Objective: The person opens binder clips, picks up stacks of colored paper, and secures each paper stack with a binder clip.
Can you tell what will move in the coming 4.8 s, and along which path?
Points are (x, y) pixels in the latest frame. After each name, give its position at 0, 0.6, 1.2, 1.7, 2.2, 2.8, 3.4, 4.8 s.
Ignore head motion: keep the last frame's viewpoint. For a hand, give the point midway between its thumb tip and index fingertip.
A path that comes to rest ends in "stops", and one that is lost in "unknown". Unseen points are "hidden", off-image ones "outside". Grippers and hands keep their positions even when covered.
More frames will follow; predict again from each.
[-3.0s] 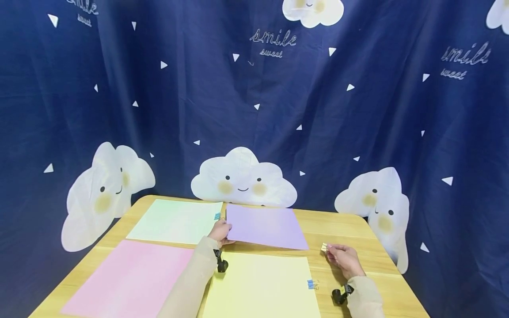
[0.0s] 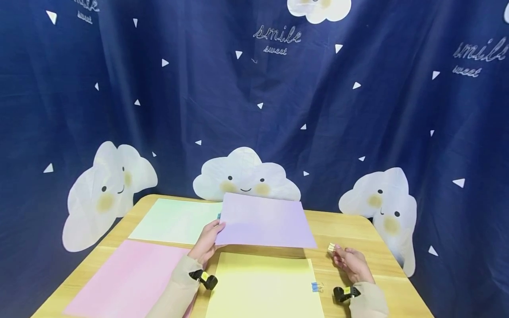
yellow binder clip: (332, 248) (329, 244) (326, 232) (323, 230) (322, 230) (320, 230) (318, 232) (315, 232)
right hand: (335, 251) (334, 247) (333, 236) (332, 235) (331, 234) (329, 234) (328, 236) (325, 236)

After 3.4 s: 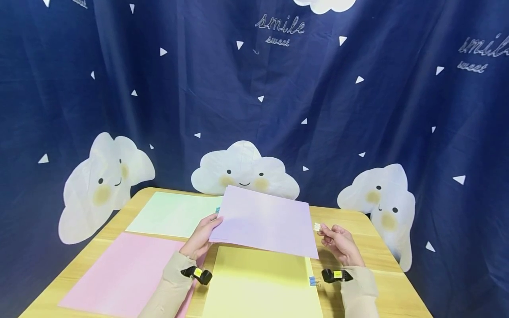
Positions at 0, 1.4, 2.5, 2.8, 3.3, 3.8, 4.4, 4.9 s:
right hand: (328, 231) (324, 231) (325, 231) (324, 232) (324, 232) (324, 231) (322, 229) (317, 226)

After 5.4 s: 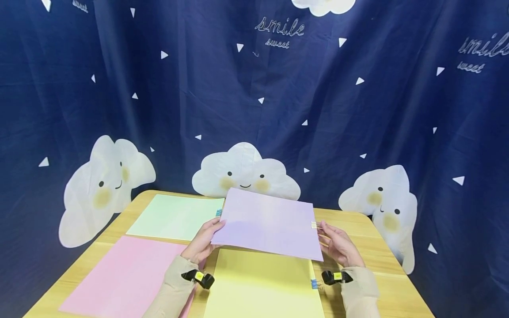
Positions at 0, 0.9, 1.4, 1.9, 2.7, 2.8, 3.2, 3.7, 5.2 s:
yellow binder clip: (314, 225) (311, 220) (310, 221) (310, 221) (309, 216) (308, 216) (306, 215) (305, 215) (301, 218)
right hand: (318, 224) (310, 225) (308, 223) (308, 224) (308, 219) (308, 219) (306, 219) (304, 219) (299, 222)

